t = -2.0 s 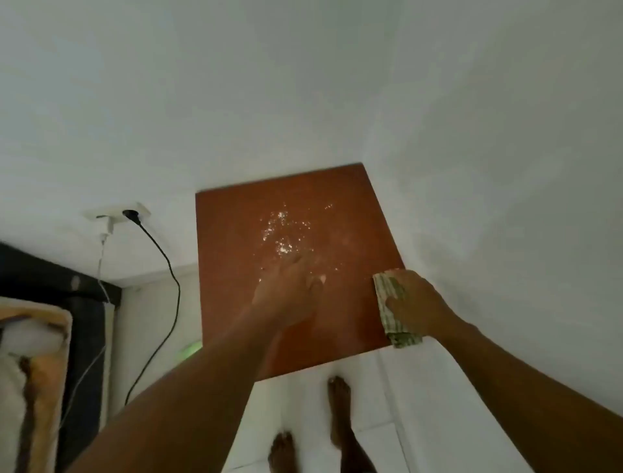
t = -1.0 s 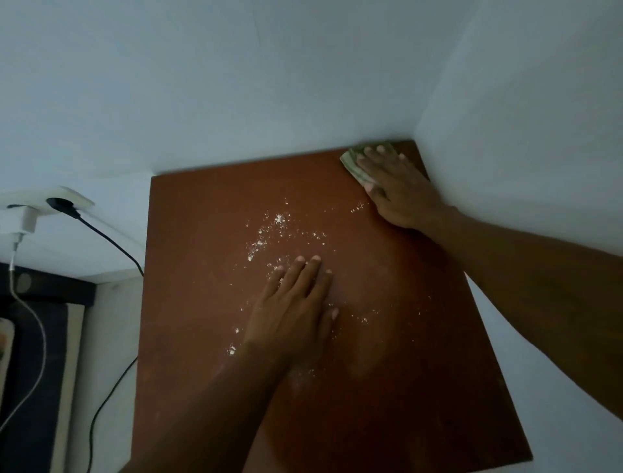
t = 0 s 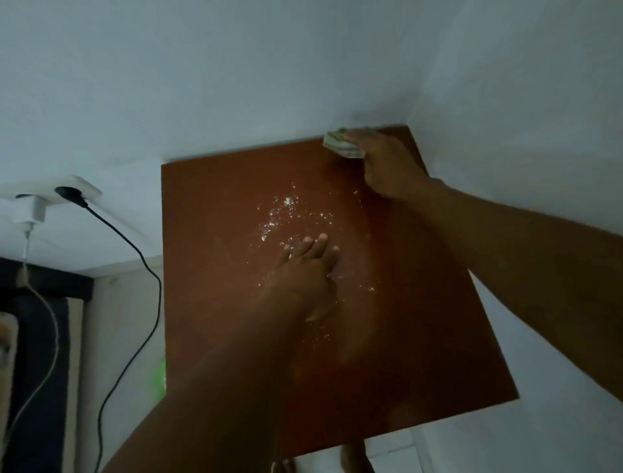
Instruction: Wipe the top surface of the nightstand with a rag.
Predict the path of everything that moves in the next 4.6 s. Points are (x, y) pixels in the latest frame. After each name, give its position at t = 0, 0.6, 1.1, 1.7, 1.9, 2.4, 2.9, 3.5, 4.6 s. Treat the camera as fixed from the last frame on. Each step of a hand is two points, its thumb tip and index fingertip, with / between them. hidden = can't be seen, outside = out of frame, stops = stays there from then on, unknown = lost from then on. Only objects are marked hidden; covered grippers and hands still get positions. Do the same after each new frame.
green striped rag: (346, 145) (387, 317) (425, 226) (438, 292) (390, 276) (395, 383) (325, 172) (336, 386) (345, 344)
left hand: (331, 273)/(337, 239) (333, 269)/(336, 237) (415, 344)/(406, 295) (378, 359)/(376, 310) (350, 393)/(349, 341) (337, 376)/(342, 332) (278, 337)/(271, 294) (272, 341)/(268, 296) (274, 334)/(270, 294)
right hand: (370, 164)/(349, 140) (405, 355)/(383, 323) (445, 267)/(432, 232) (461, 334)/(446, 287) (403, 319)/(389, 282) (439, 422)/(407, 371) (314, 165)/(324, 164) (370, 434)/(334, 397) (375, 375)/(354, 335)

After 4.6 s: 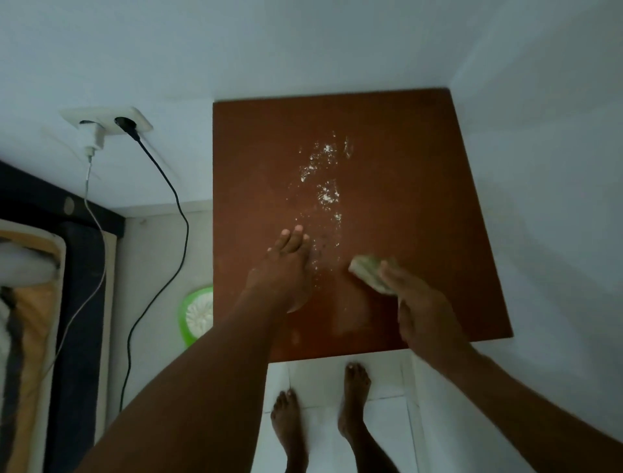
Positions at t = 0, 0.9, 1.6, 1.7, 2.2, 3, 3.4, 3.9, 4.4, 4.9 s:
green striped rag: (373, 274) (404, 213) (325, 163) (324, 188) (313, 366) (289, 205) (277, 351) (293, 181) (274, 259) (259, 314)
left hand: (309, 263)/(306, 230) (359, 249)/(366, 216) (280, 222)/(276, 190) (279, 219)/(276, 190) (279, 221)/(274, 189) (259, 266)/(252, 229) (258, 266)/(252, 227) (258, 267)/(251, 226) (250, 269)/(252, 229) (231, 256)/(241, 222)
right hand: (395, 303)/(383, 265) (426, 231)/(413, 199) (335, 174)/(328, 150) (336, 201)/(328, 175) (342, 377)/(311, 366) (300, 226)/(290, 200) (305, 371)/(277, 357) (292, 203)/(296, 179) (275, 285)/(279, 259) (278, 331)/(267, 302)

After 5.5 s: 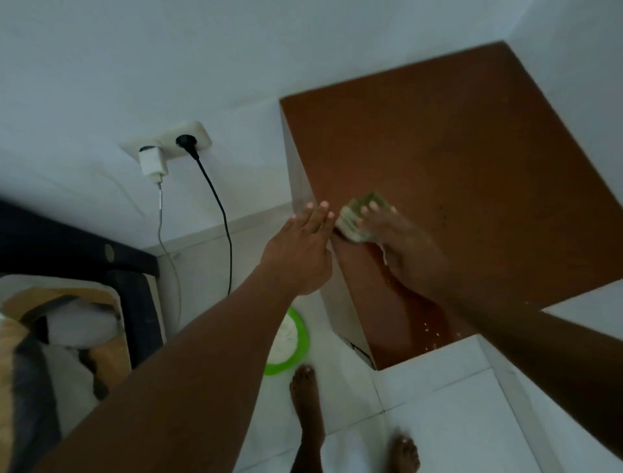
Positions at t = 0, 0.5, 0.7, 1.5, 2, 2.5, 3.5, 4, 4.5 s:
green striped rag: (359, 217) (398, 215) (335, 113) (353, 272) (459, 222) (519, 295) (418, 226) (323, 181) (384, 338)
left hand: (324, 244)/(330, 208) (323, 266)/(327, 218) (317, 252)/(323, 205) (314, 255)/(323, 206) (366, 285)/(366, 233) (443, 307)/(427, 261) (348, 273)/(345, 238) (308, 245)/(304, 209) (348, 255)/(342, 217)
right hand: (381, 231)/(363, 218) (429, 225)/(408, 204) (360, 127)/(340, 106) (380, 298)/(349, 269) (481, 238)/(470, 214) (533, 335)/(520, 307) (432, 237)/(424, 216) (331, 196)/(327, 171) (416, 355)/(389, 328)

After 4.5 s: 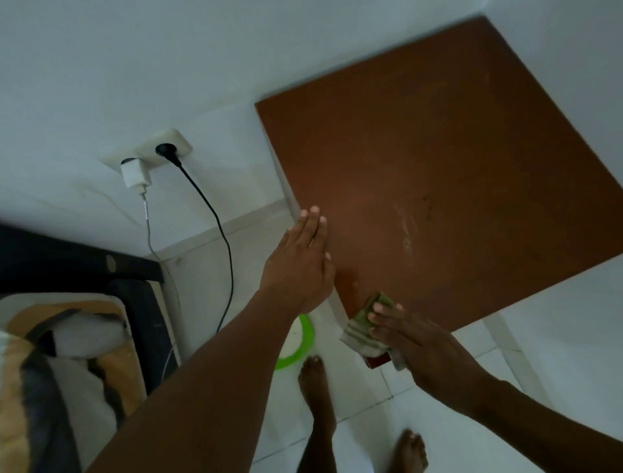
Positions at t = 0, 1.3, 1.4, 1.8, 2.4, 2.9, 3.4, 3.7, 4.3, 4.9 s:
green striped rag: (370, 330) (359, 318) (369, 357) (404, 221) (520, 220) (592, 234) (507, 154) (519, 61) (457, 39) (574, 206)
left hand: (327, 252)/(321, 214) (324, 248)/(319, 212) (324, 250)/(320, 212) (373, 286)/(369, 240) (432, 284)/(407, 235) (433, 285)/(407, 237) (423, 210)/(407, 167) (446, 165)/(431, 135) (467, 157)/(444, 124) (455, 165)/(439, 130)
right hand: (403, 344)/(374, 320) (371, 328)/(346, 314) (386, 377)/(358, 366) (416, 243)/(411, 212) (526, 253)/(530, 218) (602, 265)/(601, 245) (510, 131)/(489, 138) (523, 38)/(517, 64) (468, 50)/(457, 35) (607, 225)/(591, 200)

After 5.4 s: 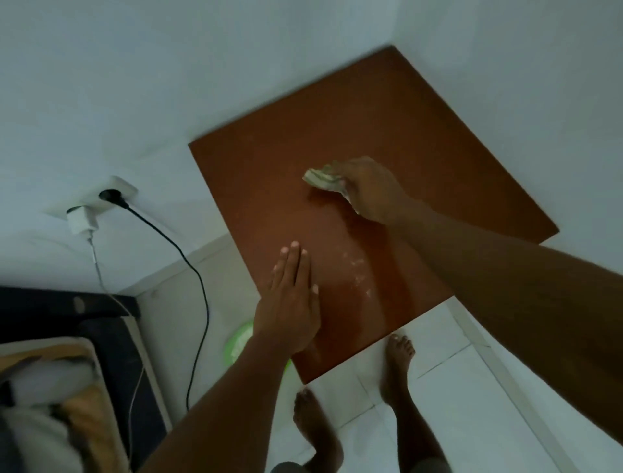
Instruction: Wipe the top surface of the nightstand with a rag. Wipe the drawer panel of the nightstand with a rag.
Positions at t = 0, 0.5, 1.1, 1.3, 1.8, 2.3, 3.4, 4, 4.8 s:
green striped rag: (329, 182) (372, 349) (358, 304) (365, 292) (297, 150) (350, 338) (394, 303) (370, 308) (287, 310)
left hand: (315, 282)/(302, 249) (313, 287)/(303, 249) (316, 284)/(303, 249) (306, 274)/(298, 241) (285, 288)/(278, 257) (284, 287)/(276, 256) (342, 342)/(335, 322) (340, 344)/(333, 337) (320, 365)/(305, 347)
right hand: (343, 179)/(329, 168) (405, 365)/(377, 361) (371, 318)/(355, 305) (372, 282)/(357, 272) (301, 162)/(289, 146) (375, 352)/(339, 344) (406, 319)/(396, 300) (384, 317)/(374, 297) (289, 313)/(278, 297)

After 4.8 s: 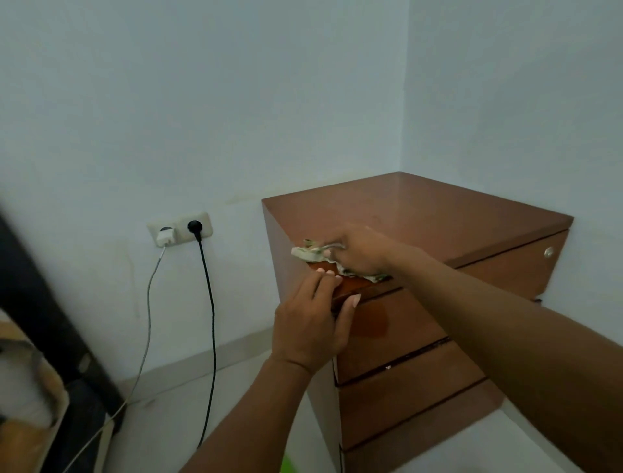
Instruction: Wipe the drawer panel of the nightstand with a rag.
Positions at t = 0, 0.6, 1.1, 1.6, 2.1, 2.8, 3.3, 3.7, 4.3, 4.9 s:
green striped rag: (321, 257) (393, 271) (407, 269) (406, 268) (416, 267) (365, 291) (381, 306) (423, 294) (421, 278) (478, 265)
wooden drawer with silver lock: (462, 301) (462, 301) (462, 301) (462, 301) (474, 305) (491, 309) stops
left hand: (354, 295)/(337, 280) (354, 295)/(339, 280) (375, 332)/(371, 289) (388, 353)/(369, 301) (407, 347)/(376, 297) (355, 307)/(341, 269) (370, 308)/(354, 262) (403, 298)/(391, 252) (403, 299)/(387, 256) (463, 283)/(449, 244)
right hand: (324, 249)/(314, 245) (406, 272)/(392, 263) (426, 276)/(413, 259) (426, 275)/(414, 259) (434, 271)/(422, 254) (381, 297)/(363, 279) (390, 319)/(374, 301) (436, 299)/(424, 285) (433, 292)/(421, 272) (488, 274)/(475, 262)

